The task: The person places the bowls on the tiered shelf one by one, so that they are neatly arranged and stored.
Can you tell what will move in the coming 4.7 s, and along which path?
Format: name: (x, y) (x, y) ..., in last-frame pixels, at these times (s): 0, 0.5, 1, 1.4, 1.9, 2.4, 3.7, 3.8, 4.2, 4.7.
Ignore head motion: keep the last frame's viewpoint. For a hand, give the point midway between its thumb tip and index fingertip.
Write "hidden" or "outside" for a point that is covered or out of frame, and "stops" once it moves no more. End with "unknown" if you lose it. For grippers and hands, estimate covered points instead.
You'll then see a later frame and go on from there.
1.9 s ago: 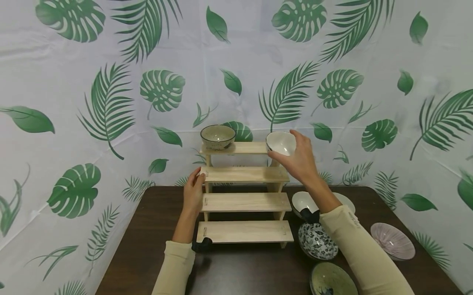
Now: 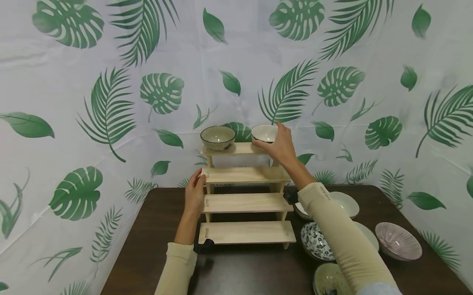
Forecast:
right hand: (268, 131) (268, 131) (270, 131) (274, 137) (280, 153) (285, 166) (297, 200) (297, 204) (298, 217) (305, 229)

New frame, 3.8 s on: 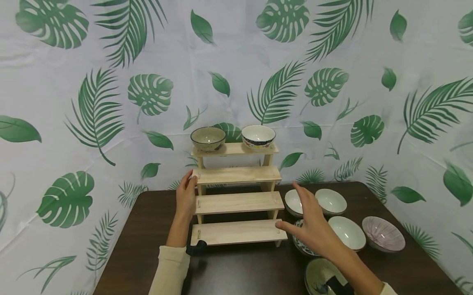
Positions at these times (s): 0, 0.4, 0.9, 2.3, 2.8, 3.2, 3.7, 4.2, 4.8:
olive bowl with blue flower motif: (327, 279) (327, 279) (327, 279) (327, 279) (324, 277) (324, 276) (325, 273) (317, 264) (307, 244)
right hand: (287, 201) (288, 214) (295, 226) (319, 265) (316, 269) (317, 265) (317, 267) (312, 260) (299, 240)

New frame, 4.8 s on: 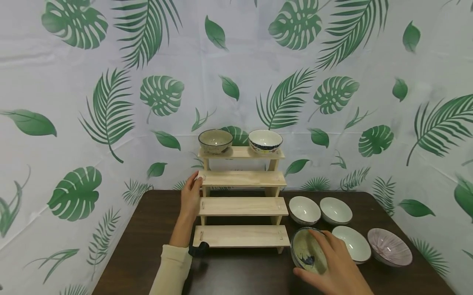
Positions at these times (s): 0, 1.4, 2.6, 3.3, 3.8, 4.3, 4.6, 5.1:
olive bowl with blue flower motif: (311, 252) (286, 217) (270, 205) (256, 195) (246, 191) (237, 186) (235, 185) (232, 180)
right hand: (302, 247) (280, 213) (266, 201) (252, 192) (243, 187) (235, 183) (233, 181) (230, 175)

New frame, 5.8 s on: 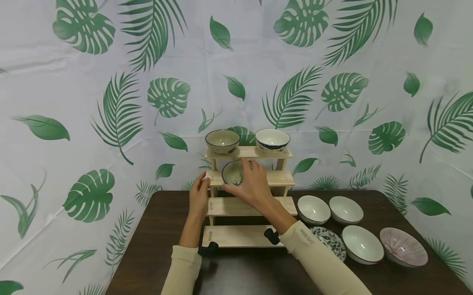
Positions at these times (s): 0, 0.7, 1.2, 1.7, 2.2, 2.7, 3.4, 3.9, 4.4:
olive bowl with blue flower motif: (236, 175) (231, 172) (228, 171) stops
right hand: (235, 170) (232, 168) (229, 168) (226, 168) (223, 168) (223, 169) (237, 179) (241, 184) (247, 192)

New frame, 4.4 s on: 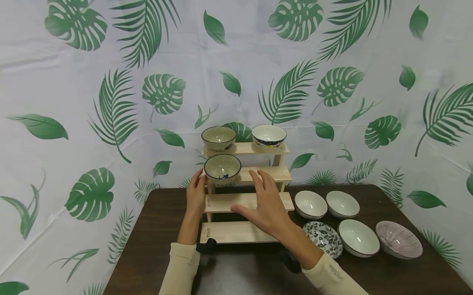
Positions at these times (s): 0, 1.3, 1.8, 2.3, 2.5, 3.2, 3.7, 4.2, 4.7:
right hand: (243, 188) (266, 206) (278, 213) (292, 216) (297, 215) (320, 224) (338, 228) (355, 230) (370, 231)

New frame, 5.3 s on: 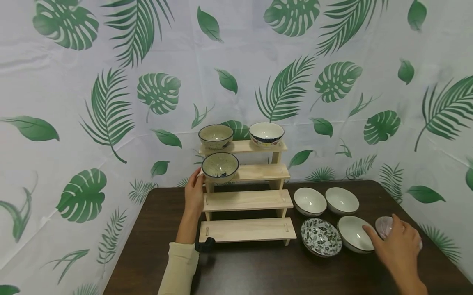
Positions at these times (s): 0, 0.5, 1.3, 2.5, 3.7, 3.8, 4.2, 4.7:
pink striped bowl: (398, 234) (398, 234) (398, 233) (396, 229) (395, 225) stops
right hand: (382, 220) (396, 218) (396, 224) (401, 225) (396, 222) stops

